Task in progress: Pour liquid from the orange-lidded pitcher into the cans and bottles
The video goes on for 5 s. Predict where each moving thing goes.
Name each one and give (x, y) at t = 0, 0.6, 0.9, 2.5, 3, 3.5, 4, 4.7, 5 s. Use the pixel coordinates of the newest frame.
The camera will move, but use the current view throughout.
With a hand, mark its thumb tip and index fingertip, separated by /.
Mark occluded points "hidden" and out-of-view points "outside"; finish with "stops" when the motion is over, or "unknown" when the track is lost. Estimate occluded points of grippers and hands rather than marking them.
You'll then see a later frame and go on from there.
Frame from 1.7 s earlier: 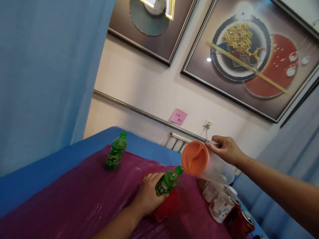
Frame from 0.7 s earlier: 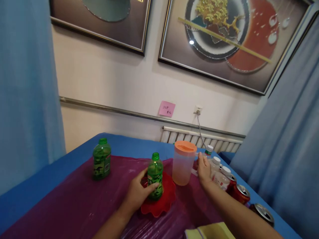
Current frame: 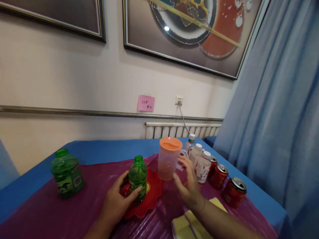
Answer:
green plastic bottle: (138, 179) (179, 179) (214, 177) (215, 180) stops
green plastic bottle: (67, 174) (67, 174) (67, 174) (67, 174) (67, 174) (86, 167) (104, 160) (137, 178) (137, 179)
left hand: (139, 186)/(131, 171) (144, 194)/(139, 173) (143, 191)/(141, 175) (118, 169)/(115, 162) (74, 176)/(59, 168) unknown
right hand: (176, 175)/(178, 161) (175, 185)/(184, 167) (209, 174)/(220, 168) unknown

